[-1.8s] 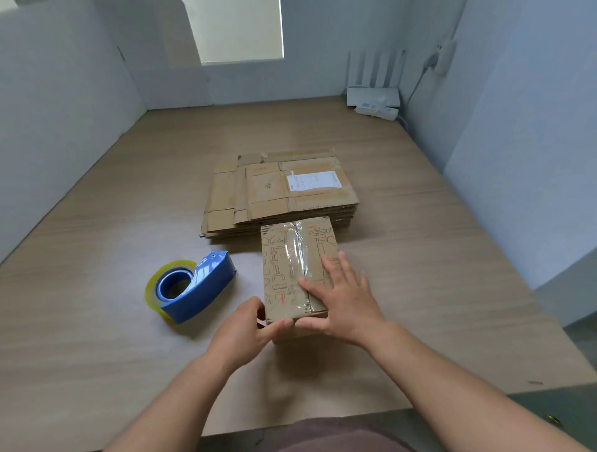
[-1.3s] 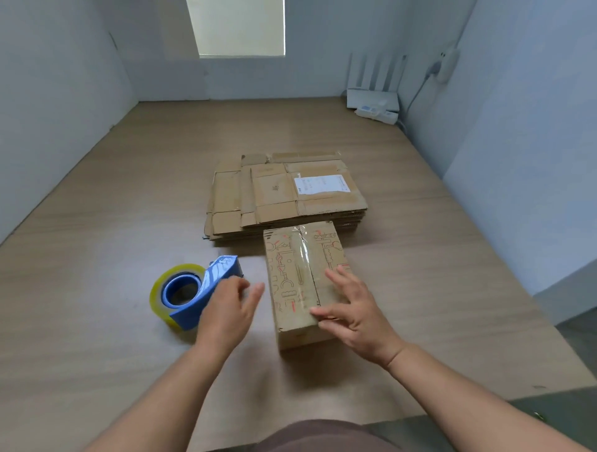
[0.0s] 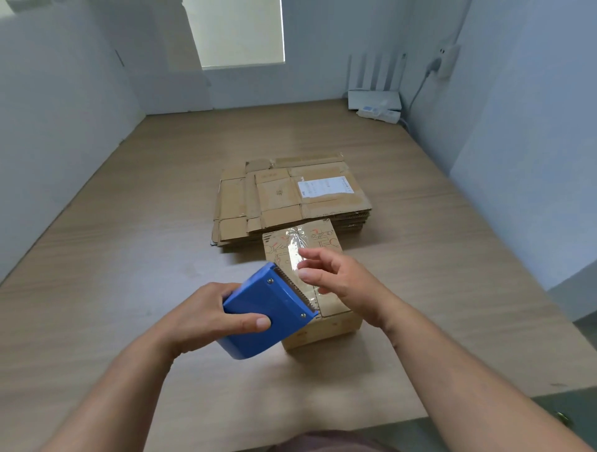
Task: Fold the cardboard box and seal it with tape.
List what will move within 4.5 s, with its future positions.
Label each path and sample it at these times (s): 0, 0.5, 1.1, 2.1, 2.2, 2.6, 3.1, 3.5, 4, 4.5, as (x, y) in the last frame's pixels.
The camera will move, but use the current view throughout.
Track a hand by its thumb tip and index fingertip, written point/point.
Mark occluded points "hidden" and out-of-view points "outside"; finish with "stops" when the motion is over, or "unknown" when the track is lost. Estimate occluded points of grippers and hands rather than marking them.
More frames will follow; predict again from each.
blue tape dispenser with yellowish tape roll: (265, 311) (269, 315) (196, 350) (203, 347) (207, 337) (208, 312) (209, 319) stops
cardboard box with red doodle print: (311, 282) (311, 282) (311, 282) (306, 279) (306, 281) (306, 282) (310, 277) (317, 277) (330, 278) (335, 279)
left hand: (266, 319)/(269, 305) (280, 309)/(270, 310) (224, 336)/(199, 349) (238, 326)/(213, 329) (234, 314)/(208, 324) (229, 314)/(209, 320) (302, 305)/(268, 286) (294, 299)/(272, 287) (312, 320)/(297, 276) (304, 319)/(293, 282)
right hand: (297, 271)/(292, 255) (317, 279)/(322, 284) (366, 296)/(373, 310) (324, 300)/(343, 272) (323, 301)/(342, 272) (321, 301)/(339, 272) (338, 280)/(369, 263) (353, 282)/(354, 289) (353, 307)/(338, 270) (370, 294)/(342, 278)

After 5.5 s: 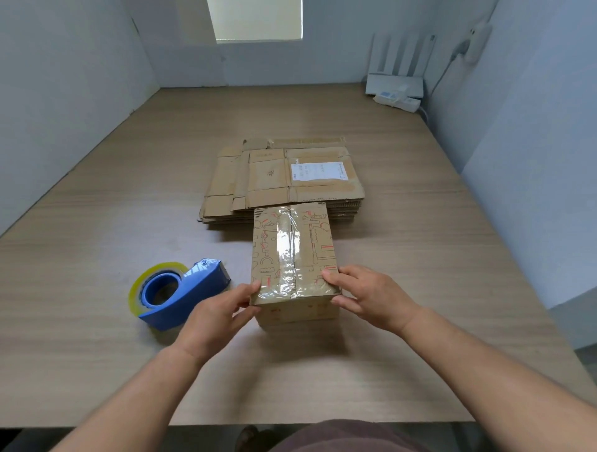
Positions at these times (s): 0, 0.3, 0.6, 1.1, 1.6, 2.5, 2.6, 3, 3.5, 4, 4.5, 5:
blue tape dispenser with yellowish tape roll: (179, 294) (179, 294) (179, 294) (179, 294) (179, 294) (190, 263) (198, 260) (207, 284) (139, 313) (198, 315) (204, 314) (189, 312)
cardboard box with red doodle print: (295, 262) (305, 261) (319, 287) (315, 273) (300, 259) (295, 261) stops
left hand: (256, 307)/(260, 280) (302, 325)/(293, 289) (279, 257)/(254, 232) (310, 302)/(244, 259) (284, 284)/(267, 267) (201, 272)/(195, 264) (203, 276)/(205, 261) (212, 294)/(226, 279) (167, 299)/(161, 313) (232, 299)/(212, 309) (237, 298)/(219, 310) (235, 290)/(205, 298)
right hand: (332, 295)/(322, 268) (326, 277)/(342, 247) (352, 297)/(351, 258) (373, 259)/(392, 280) (311, 262)/(327, 242) (291, 234)/(301, 214) (257, 235)/(264, 212) (265, 243)/(264, 247) (343, 268)/(347, 279) (354, 279)/(353, 286) (326, 261)/(341, 273) (318, 265)/(340, 274)

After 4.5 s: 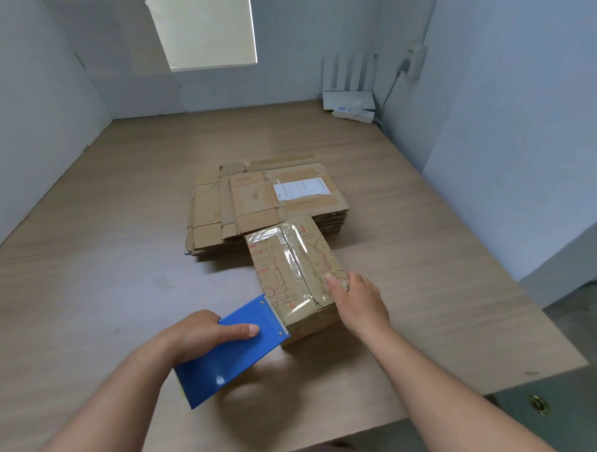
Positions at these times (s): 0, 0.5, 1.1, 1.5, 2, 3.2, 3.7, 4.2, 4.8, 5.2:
blue tape dispenser with yellowish tape roll: (230, 350) (218, 350) (195, 323) (189, 331) stops
cardboard box with red doodle print: (298, 278) (298, 279) (294, 278) (294, 275) (295, 276) (295, 277) (293, 275) (295, 274) (309, 276) (312, 328)
left hand: (257, 327)/(234, 342) (250, 320)/(218, 333) (216, 323)/(196, 329) (281, 290)/(244, 276) (265, 291)/(243, 272) (260, 318)/(263, 274) (264, 320)/(259, 277) (261, 271)/(248, 259) (232, 217)/(262, 228) (260, 265)/(260, 280)
right hand: (331, 274)/(344, 283) (323, 279)/(343, 283) (319, 281)/(340, 290) (300, 283)/(351, 260) (329, 274)/(334, 256) (338, 295)/(319, 274) (336, 310)/(323, 276) (325, 247)/(329, 252) (370, 190)/(335, 221) (335, 251)/(352, 285)

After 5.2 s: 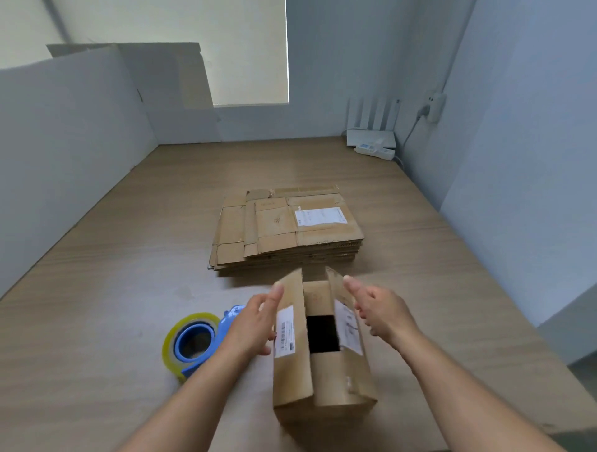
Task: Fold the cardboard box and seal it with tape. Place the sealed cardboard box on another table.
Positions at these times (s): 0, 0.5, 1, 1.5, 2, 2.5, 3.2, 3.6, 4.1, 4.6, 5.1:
cardboard box with red doodle print: (320, 347) (322, 330) (323, 323) (319, 308) (312, 306) (310, 312) (359, 348) outside outside hidden hidden
left hand: (276, 281)/(275, 296) (268, 295)/(262, 266) (329, 313)/(319, 293) (303, 329)/(282, 274) (290, 323)/(260, 270) (267, 301)/(265, 314) (321, 387)/(319, 417) outside unknown
right hand: (346, 275)/(361, 310) (371, 281)/(366, 276) (337, 296)/(342, 255) (341, 235)/(352, 247) (346, 280)/(371, 276) (363, 310)/(369, 326) (417, 332)/(428, 351) (375, 407)/(379, 414) outside unknown

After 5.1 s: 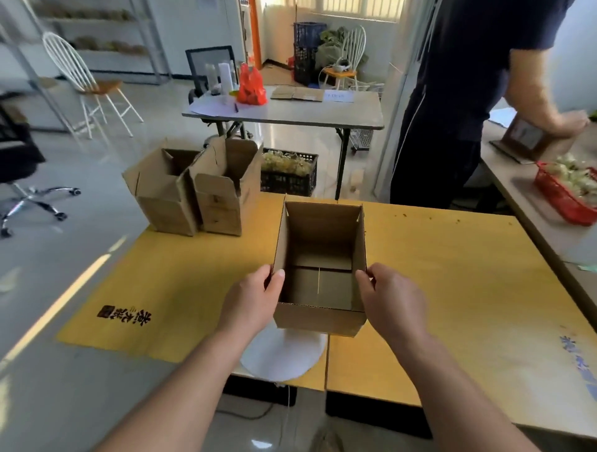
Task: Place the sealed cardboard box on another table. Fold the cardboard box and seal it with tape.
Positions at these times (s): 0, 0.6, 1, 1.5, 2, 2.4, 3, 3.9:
cardboard box with red doodle print: (321, 267) (300, 182) (277, 190) (278, 194) (278, 194) hidden hidden hidden
left hand: (278, 268)/(265, 277) (267, 173)/(262, 165) (243, 174)/(248, 146) (265, 163)/(264, 145) (361, 292)/(364, 272) outside outside unknown
right hand: (361, 267)/(366, 275) (334, 177)/(338, 191) (303, 182)/(307, 194) (310, 185)/(320, 186) (389, 328)/(414, 311) outside unknown

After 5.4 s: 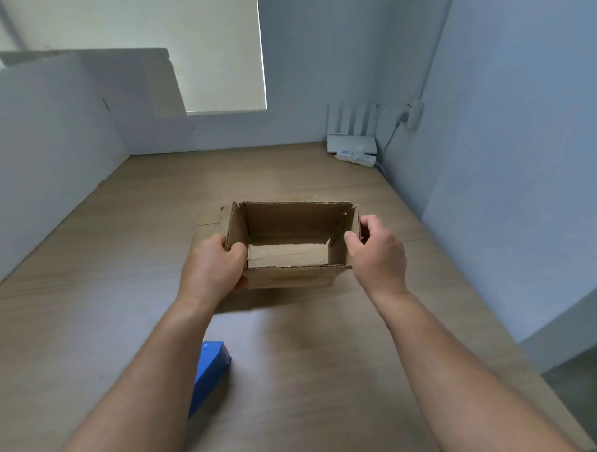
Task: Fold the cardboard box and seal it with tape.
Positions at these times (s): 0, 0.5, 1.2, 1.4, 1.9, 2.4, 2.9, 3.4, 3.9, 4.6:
cardboard box with dark logo and white label: (292, 244) (314, 314) (306, 315) (306, 316) (304, 317) (300, 319) (295, 305) (299, 332) stops
left hand: (232, 246)/(236, 256) (268, 299)/(250, 293) (278, 314)/(268, 306) (276, 308)/(248, 300) (271, 296)/(275, 313) (264, 315)/(272, 319) (255, 308)/(268, 303) (260, 325)/(267, 328) (262, 317)/(238, 296) (242, 337)/(227, 321)
right hand: (351, 229)/(355, 224) (365, 273)/(364, 271) (329, 292)/(333, 250) (334, 286)/(336, 289) (331, 288)/(336, 299) (336, 294)/(320, 309) (355, 265)/(329, 290) (333, 299)/(323, 321) (321, 313)/(319, 288) (318, 328)/(317, 302)

